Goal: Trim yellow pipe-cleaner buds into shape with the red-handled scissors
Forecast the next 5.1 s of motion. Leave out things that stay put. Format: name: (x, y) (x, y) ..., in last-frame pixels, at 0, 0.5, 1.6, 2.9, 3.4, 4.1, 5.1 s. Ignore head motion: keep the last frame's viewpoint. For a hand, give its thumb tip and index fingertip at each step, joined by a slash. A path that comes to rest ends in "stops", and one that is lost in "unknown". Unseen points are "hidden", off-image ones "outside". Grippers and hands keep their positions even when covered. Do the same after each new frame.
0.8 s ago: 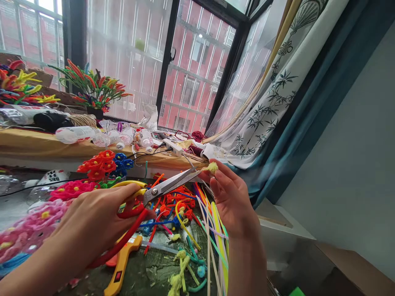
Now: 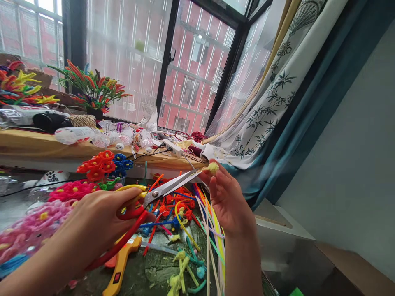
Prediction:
red-and-yellow-handled scissors: (147, 198) (148, 199) (138, 187) (147, 199) (147, 198) hidden (150, 202)
left hand: (143, 208)/(123, 219) (143, 208)/(133, 218) (143, 197)/(128, 201) (145, 207)/(132, 214) (146, 206)/(126, 220) unknown

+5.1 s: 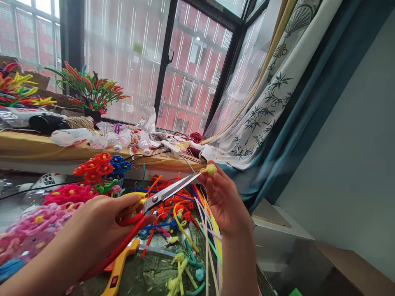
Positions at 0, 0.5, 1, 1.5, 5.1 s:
red-and-yellow-handled scissors: (147, 204) (148, 204) (139, 193) (136, 198) (124, 200)
yellow pipe-cleaner bud: (211, 169) (210, 169) (204, 171) (181, 179) (206, 195)
left hand: (150, 214)/(125, 225) (151, 215)/(123, 228) (144, 204)/(130, 211) (158, 202)/(140, 231) (101, 200)/(102, 201)
right hand: (209, 170)/(210, 162) (209, 170)/(210, 164) (204, 172)/(205, 164) (179, 179)/(183, 176) (183, 192)/(195, 211)

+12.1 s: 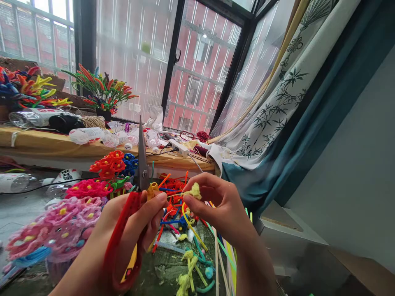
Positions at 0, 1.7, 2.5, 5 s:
red-and-yellow-handled scissors: (139, 191) (156, 188) (163, 197) (163, 198)
yellow pipe-cleaner bud: (195, 191) (222, 162) (226, 164) (235, 164)
left hand: (171, 193)/(151, 234) (165, 198)/(154, 198) (168, 204)/(153, 206) (157, 205)/(144, 218)
right hand: (177, 208)/(185, 197) (208, 165)/(209, 167) (214, 166)/(215, 165) (225, 166)/(227, 167)

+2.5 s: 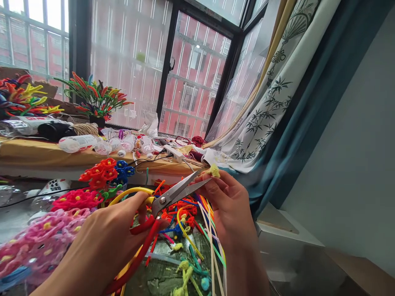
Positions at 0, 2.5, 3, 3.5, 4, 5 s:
yellow pipe-cleaner bud: (214, 171) (224, 171) stops
left hand: (160, 213)/(144, 216) (149, 215)/(135, 230) (154, 214)/(144, 216) (157, 214)/(152, 210) (154, 216)/(141, 224) (167, 221)/(146, 230)
right hand: (202, 173)/(205, 172) (214, 173)/(217, 173) (211, 173)/(213, 174) stops

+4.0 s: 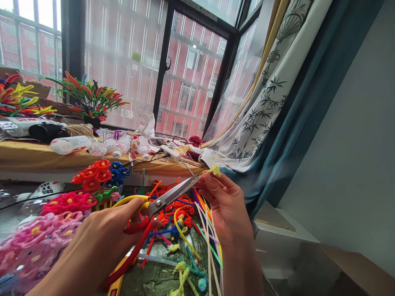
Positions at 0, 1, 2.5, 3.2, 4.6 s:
red-and-yellow-handled scissors: (151, 209) (153, 213) (150, 208) hidden (155, 216)
left hand: (149, 218)/(136, 227) (161, 223)/(140, 232) (153, 221)/(142, 222) unknown

